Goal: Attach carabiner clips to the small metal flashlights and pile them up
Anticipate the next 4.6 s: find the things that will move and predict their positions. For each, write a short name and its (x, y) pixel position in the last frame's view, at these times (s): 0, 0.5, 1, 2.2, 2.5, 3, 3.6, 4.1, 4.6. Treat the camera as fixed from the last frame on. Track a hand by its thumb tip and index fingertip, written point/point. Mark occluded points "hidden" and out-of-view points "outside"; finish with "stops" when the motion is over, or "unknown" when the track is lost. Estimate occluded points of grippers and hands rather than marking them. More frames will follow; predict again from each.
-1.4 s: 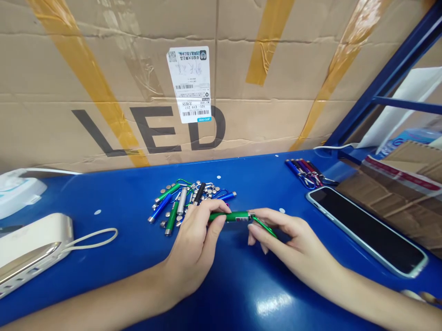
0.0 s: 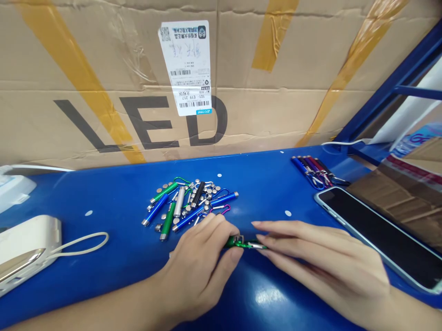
green metal flashlight: (230, 242) (226, 244) (233, 254) (218, 250) (219, 252) (224, 258) (228, 244) (238, 239) (226, 248)
green carabiner clip: (253, 245) (259, 237) (262, 250) (256, 231) (247, 246) (255, 238) (260, 249) (256, 249) (251, 250)
small silver end cap: (239, 241) (238, 240) (242, 252) hidden hidden (246, 246) (249, 239) hidden hidden
left hand: (237, 245)/(240, 252) (238, 245)/(239, 244) (230, 238)/(234, 255) (235, 238)/(241, 242) (238, 242)/(243, 244) (239, 249)/(246, 252) (243, 243)/(246, 239) (240, 241)/(254, 235) (240, 240)/(230, 255)
right hand: (268, 253)/(258, 249) (272, 243)/(265, 237) (281, 245)/(268, 245) (264, 237)/(251, 219) (253, 248)/(252, 246) (258, 238)/(258, 240) (264, 237)/(259, 242) (252, 239)/(244, 220) (255, 256)/(244, 242)

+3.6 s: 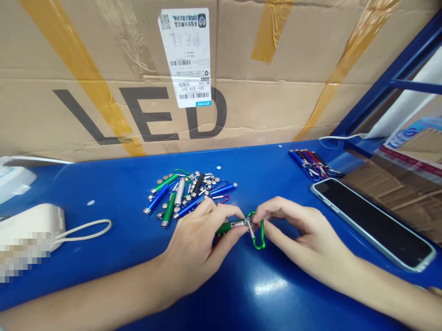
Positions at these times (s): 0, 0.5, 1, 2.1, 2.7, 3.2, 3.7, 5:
green metal flashlight: (227, 227) (236, 223) (225, 232) hidden (233, 227) (232, 237) (234, 235) (240, 222)
green carabiner clip: (257, 231) (254, 231) (249, 232) (249, 231) (258, 213) (255, 214) (249, 209) (229, 208)
left hand: (241, 226)/(244, 223) (239, 224)/(251, 219) (238, 224)/(229, 239) (243, 235)/(243, 241) (242, 229)/(248, 222) (243, 233)/(241, 234) (243, 230)/(238, 233) (243, 228)/(238, 223)
right hand: (261, 221)/(256, 224) (250, 222)/(242, 206) (252, 237)/(242, 225) (259, 242)/(247, 240) (264, 224)/(251, 219) (263, 225)/(249, 217) (256, 219)/(247, 222) (247, 221)/(258, 243)

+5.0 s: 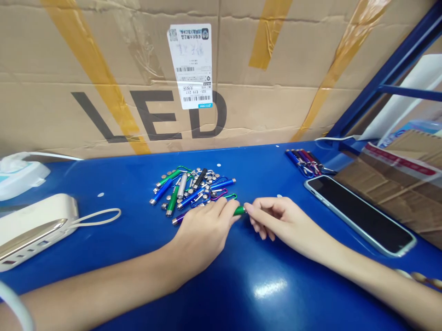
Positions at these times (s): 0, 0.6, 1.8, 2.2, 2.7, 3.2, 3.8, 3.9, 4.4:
green metal flashlight: (238, 211) (246, 225) (248, 224) (248, 227) (243, 222) (238, 214) (232, 205) (223, 209) (226, 204)
small silver end cap: (246, 209) (253, 222) hidden hidden (250, 215) (246, 207) (243, 211) (242, 211) (234, 206)
left hand: (240, 215)/(236, 213) (250, 230)/(247, 229) (250, 232)/(249, 224) (252, 234)/(246, 232) (249, 227)/(245, 228) (235, 208)/(238, 206) (231, 209)/(242, 206) (228, 208)/(240, 205) (221, 201)/(236, 196)
right hand: (244, 208)/(253, 229) (250, 215)/(274, 245) (250, 214)/(269, 247) (249, 218)/(264, 251) (250, 210)/(264, 242) (246, 207)/(260, 228) (247, 218)/(260, 232) (247, 219)/(259, 232) (247, 221)/(243, 218)

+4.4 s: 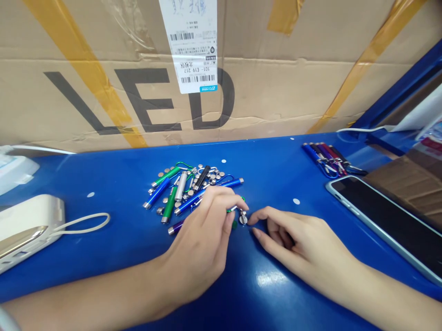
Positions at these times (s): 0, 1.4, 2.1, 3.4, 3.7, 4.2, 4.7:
green metal flashlight: (233, 222) hidden hidden hidden (191, 186) stops
blue metal flashlight: hidden hidden hidden (253, 205) (253, 213) (245, 227) (241, 205)
blue carabiner clip: hidden hidden hidden hidden hidden (274, 227) (270, 210)
small silver end cap: hidden hidden hidden hidden hidden (265, 228) (254, 206)
pile of flashlights, clips and button batteries: (190, 189) (190, 189) (188, 192) (167, 184) (175, 185) stops
left hand: (226, 212)/(245, 208) (245, 240)/(251, 196) (240, 241)/(254, 216) (214, 191)/(222, 175) (241, 221)/(238, 198) (246, 230)/(237, 222) (230, 209)/(243, 205)
right hand: (257, 233)/(251, 228) (253, 214)/(241, 195) (294, 165)/(293, 153) (254, 211)/(242, 193) (256, 216)/(243, 203) (257, 235)/(245, 222) (264, 216)/(249, 200)

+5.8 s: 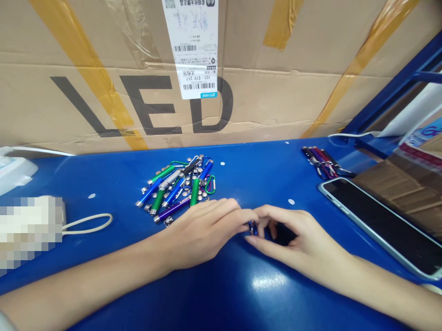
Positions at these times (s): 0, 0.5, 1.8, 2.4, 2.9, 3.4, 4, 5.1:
blue metal flashlight: (248, 224) (235, 210) (242, 218) (233, 224) (235, 226) (233, 234) (232, 229) (239, 223)
blue carabiner clip: (253, 228) (245, 223) (259, 222) (252, 223) (251, 227) (249, 235) (255, 228) (262, 209)
left hand: (243, 224)/(254, 219) (236, 213)/(247, 207) (240, 219)/(240, 221) (242, 228)/(246, 219) (242, 225)/(231, 231) (243, 231)/(230, 238) (247, 232)/(238, 230) (243, 224)/(244, 217)
right hand: (248, 240)/(247, 231) (256, 222)/(247, 228) (256, 230)/(245, 212) (254, 232)/(240, 217) (256, 237)/(238, 210) (252, 244)/(242, 224) (256, 235)/(246, 224) (265, 215)/(258, 209)

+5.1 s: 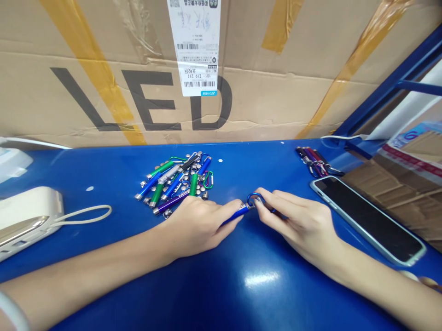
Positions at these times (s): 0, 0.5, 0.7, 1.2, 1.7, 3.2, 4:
blue metal flashlight: (235, 214) (238, 216) (237, 216) (248, 226) (236, 230) (238, 218) (238, 215)
blue carabiner clip: (258, 200) (258, 201) (258, 201) (261, 189) (244, 199) (219, 194) (219, 194)
small silver end cap: (249, 206) (251, 208) (251, 208) (264, 225) (257, 220) (251, 216) (266, 190)
left hand: (240, 215)/(240, 210) (240, 216)/(241, 210) (240, 217)/(242, 211) (250, 233)/(239, 227) (245, 230)/(230, 233) (245, 225)/(240, 221) (239, 217)/(236, 222)
right hand: (260, 207)/(254, 201) (259, 204)/(254, 208) (262, 206)/(254, 205) (258, 195)/(252, 203) (248, 206)/(237, 185) (253, 212)/(253, 216) (266, 193)/(265, 197)

